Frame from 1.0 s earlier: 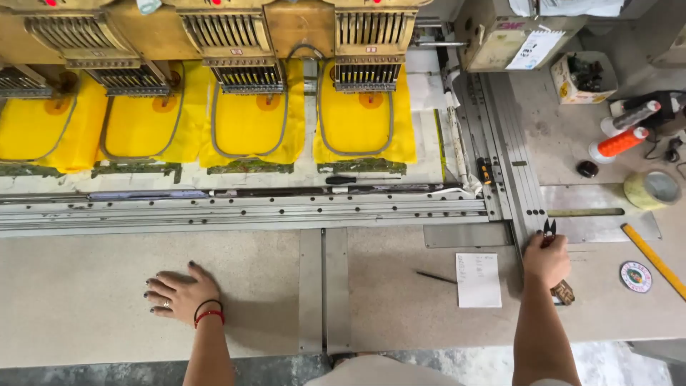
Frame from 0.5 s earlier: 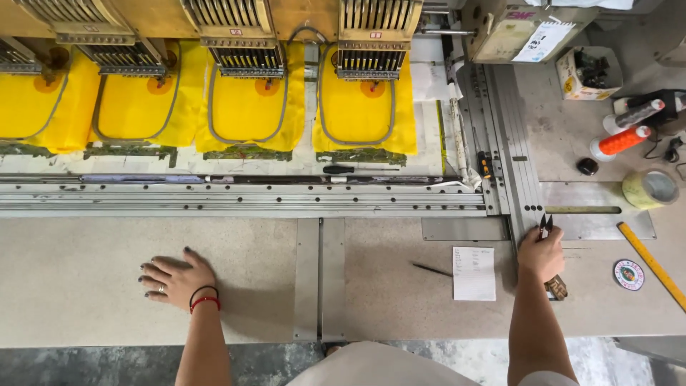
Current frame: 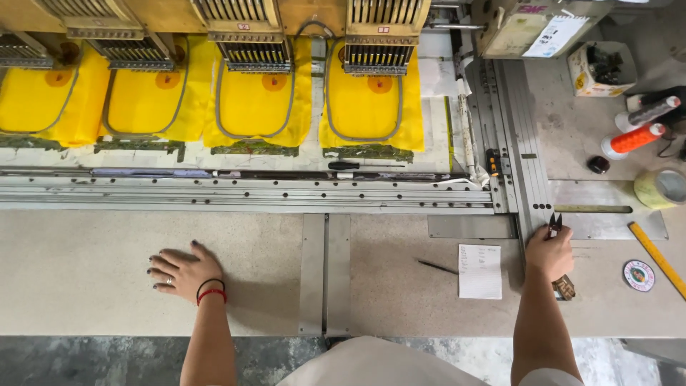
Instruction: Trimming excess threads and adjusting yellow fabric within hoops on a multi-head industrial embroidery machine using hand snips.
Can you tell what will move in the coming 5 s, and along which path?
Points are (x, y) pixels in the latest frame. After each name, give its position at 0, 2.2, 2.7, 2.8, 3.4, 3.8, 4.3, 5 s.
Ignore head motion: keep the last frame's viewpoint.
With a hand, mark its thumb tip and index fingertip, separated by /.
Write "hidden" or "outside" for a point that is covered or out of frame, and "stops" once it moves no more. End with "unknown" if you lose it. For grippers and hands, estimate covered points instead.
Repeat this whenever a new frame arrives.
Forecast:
red and black thread snips with patterned strap: (554, 227) outside outside outside outside outside (407, 355) (415, 119)
right hand: (552, 226)/(558, 234) outside outside outside outside outside (399, 355)/(412, 343) (413, 121)/(416, 113)

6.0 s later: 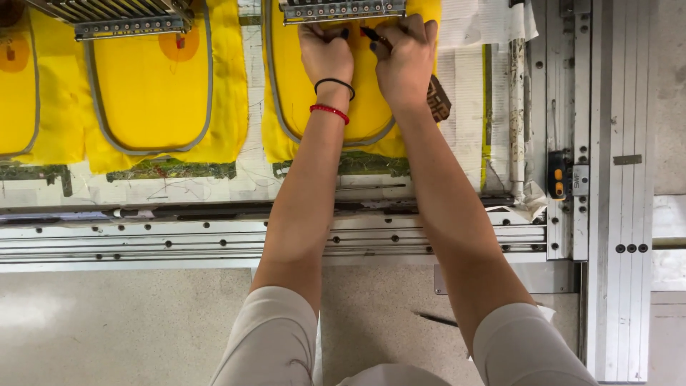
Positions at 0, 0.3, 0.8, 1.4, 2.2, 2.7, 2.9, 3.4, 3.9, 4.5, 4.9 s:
red and black thread snips with patterned strap: (375, 38) (374, 35) (380, 30) (396, 25) (397, 24) (395, 25) (398, 24) (401, 27) (406, 29) (407, 30) (413, 37)
left hand: (330, 46)/(324, 40) (336, 62)/(314, 59) (340, 51)/(331, 54) (361, 91)/(338, 107) (359, 73)/(327, 80) (363, 10)/outside outside (369, 79)/(374, 85) outside (362, 68)/(365, 68) (377, 79)/(383, 71)
right hand: (381, 41)/(379, 27) (379, 39)/(381, 26) (387, 35)/(385, 21) (404, 29)/(403, 20) (401, 30)/(403, 21) (404, 32)/(403, 21) (405, 33)/(405, 25) (402, 35)/(408, 24) (409, 36)/(413, 30) (410, 39)/(414, 23) (420, 48)/(410, 29)

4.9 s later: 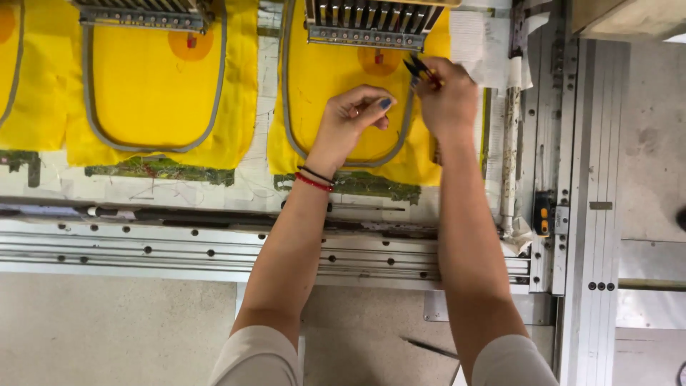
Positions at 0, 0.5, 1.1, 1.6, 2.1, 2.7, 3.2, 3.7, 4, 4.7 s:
red and black thread snips with patterned strap: (422, 72) (404, 119) (416, 195) (416, 195) (428, 198) (393, 140) (400, 142) (405, 144) (400, 149) (387, 203)
left hand: (389, 107)/(395, 100) (381, 100)/(382, 94) (377, 98)/(377, 102) (381, 96)/(385, 64) (394, 122)/(390, 126) (394, 119)/(388, 121) (397, 122)/(393, 123) (396, 121)/(392, 121) (394, 119)/(389, 122) (382, 71)/(391, 73)
right hand: (426, 83)/(419, 64) (400, 128)/(399, 114) (415, 103)/(376, 79) (417, 93)/(392, 96) (424, 203)/(427, 189) (392, 146)/(391, 139) (403, 149)/(399, 142) (406, 153)/(402, 146) (397, 156)/(390, 152) (426, 54)/(427, 60)

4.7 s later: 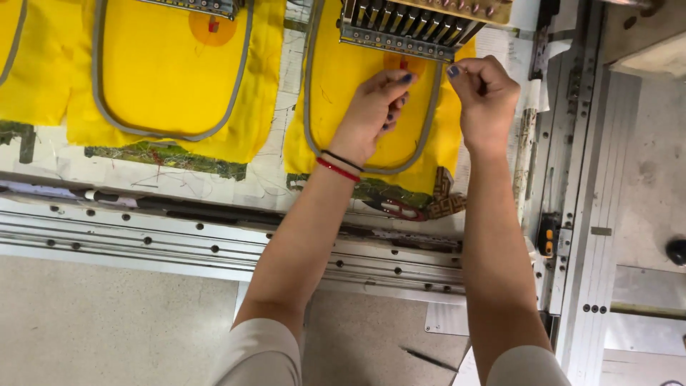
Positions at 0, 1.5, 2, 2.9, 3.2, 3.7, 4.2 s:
left hand: (409, 79)/(417, 83) (415, 59)/(417, 68) (401, 100)/(379, 101) (405, 76)/(407, 73) (403, 79)/(413, 63) (402, 81)/(409, 65) (404, 79)/(407, 78)
right hand: (454, 68)/(454, 74) (455, 53)/(448, 51) (439, 85)/(419, 72) (419, 70)/(416, 71) (421, 72)/(415, 73) (419, 69)/(414, 68) (417, 68)/(414, 75)

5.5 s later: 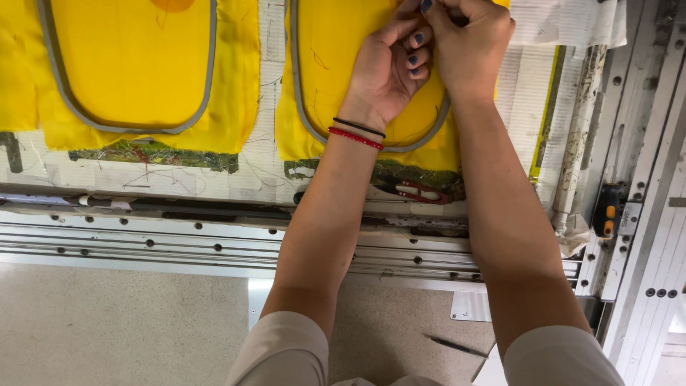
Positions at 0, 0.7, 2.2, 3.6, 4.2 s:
left hand: (415, 20)/outside (416, 19)/(415, 17) (417, 15)/(411, 26) stops
right hand: (434, 1)/(431, 19) (436, 4)/(460, 35) outside/(459, 37) outside/(459, 36) (441, 0)/(467, 38)

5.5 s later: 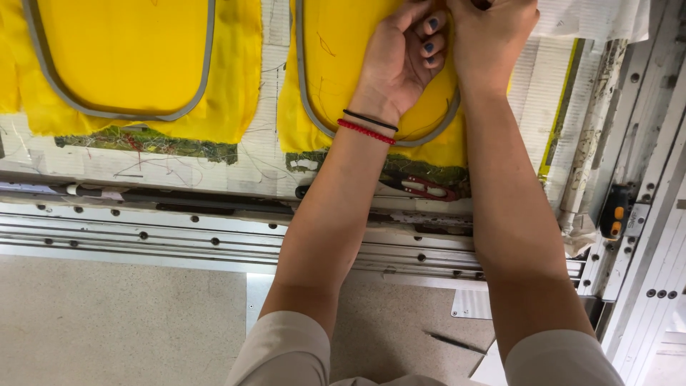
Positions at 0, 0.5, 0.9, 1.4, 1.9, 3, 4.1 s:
left hand: (430, 3)/(422, 19) (428, 1)/(424, 18) (428, 5)/(424, 20) (427, 3)/(423, 16) outside/(423, 17) (433, 1)/(424, 20) outside
right hand: outside/(493, 23) outside/(491, 19) outside/(492, 19) outside/(494, 24) outside/(496, 25) outside/(496, 20) (470, 24)/outside

